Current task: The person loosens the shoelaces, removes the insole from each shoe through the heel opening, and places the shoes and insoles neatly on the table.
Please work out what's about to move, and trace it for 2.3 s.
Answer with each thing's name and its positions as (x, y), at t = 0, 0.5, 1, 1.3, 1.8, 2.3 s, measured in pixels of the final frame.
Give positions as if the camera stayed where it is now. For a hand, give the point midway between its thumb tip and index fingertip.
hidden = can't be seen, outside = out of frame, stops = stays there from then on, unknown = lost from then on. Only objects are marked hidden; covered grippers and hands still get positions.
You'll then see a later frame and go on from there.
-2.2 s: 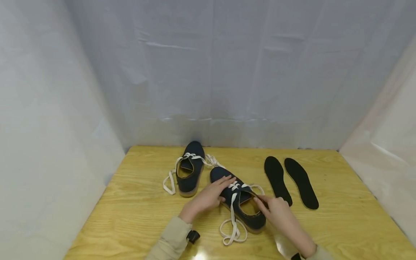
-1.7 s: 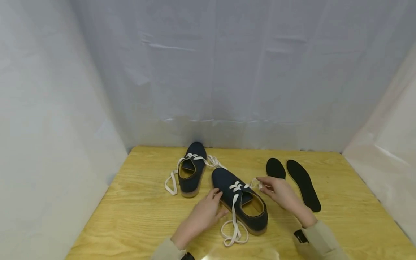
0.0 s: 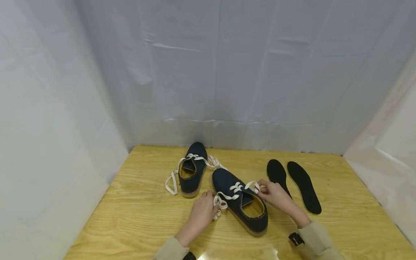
navy sneaker with white laces: (239, 200) (238, 203) (235, 206) (235, 206) (233, 207) hidden
right hand: (250, 189) (246, 197) (243, 202) (241, 201) (238, 201) unknown

